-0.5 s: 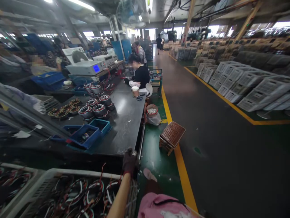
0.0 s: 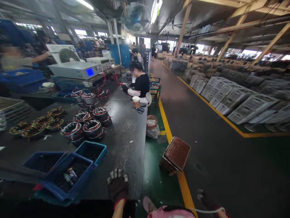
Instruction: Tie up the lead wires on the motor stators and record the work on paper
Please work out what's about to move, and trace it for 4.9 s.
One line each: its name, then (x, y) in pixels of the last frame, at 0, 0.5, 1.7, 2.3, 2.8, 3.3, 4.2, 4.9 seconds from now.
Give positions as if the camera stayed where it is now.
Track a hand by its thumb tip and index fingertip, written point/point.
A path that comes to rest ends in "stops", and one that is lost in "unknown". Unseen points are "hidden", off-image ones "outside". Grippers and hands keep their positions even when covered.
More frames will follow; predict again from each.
stator with white-sleeved lead wires: (101, 114) (101, 114) (101, 117) (119, 119) (121, 121) (128, 142) hidden hidden
blue plastic tray of small tools: (69, 176) (69, 176) (69, 176) (69, 176) (69, 176) (69, 176) (74, 180) (81, 162)
left hand: (123, 181)/(124, 173) (126, 180)/(124, 173) (101, 115)/(100, 117) (117, 110)/(115, 112) (119, 119)/(117, 118) unknown

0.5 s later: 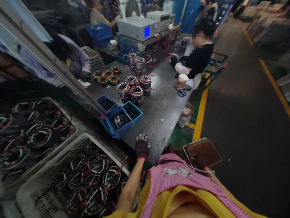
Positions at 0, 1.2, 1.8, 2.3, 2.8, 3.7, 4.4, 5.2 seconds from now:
stator with white-sleeved lead wires: (145, 82) (145, 84) (158, 92) (160, 95) (158, 117) hidden hidden (150, 135)
blue plastic tray of small tools: (118, 121) (118, 121) (118, 121) (118, 121) (118, 121) (119, 122) (126, 114) (127, 114)
left hand: (148, 143)/(147, 137) (146, 81)/(144, 83) (161, 82)/(159, 83) (159, 91)/(158, 90) unknown
right hand: (190, 147)/(189, 149) (164, 102)/(161, 100) (164, 101)/(162, 98) (164, 101)/(162, 101) (171, 117)/(169, 118) (122, 127)/(121, 125) (134, 112)/(130, 114) (153, 120)/(151, 122)

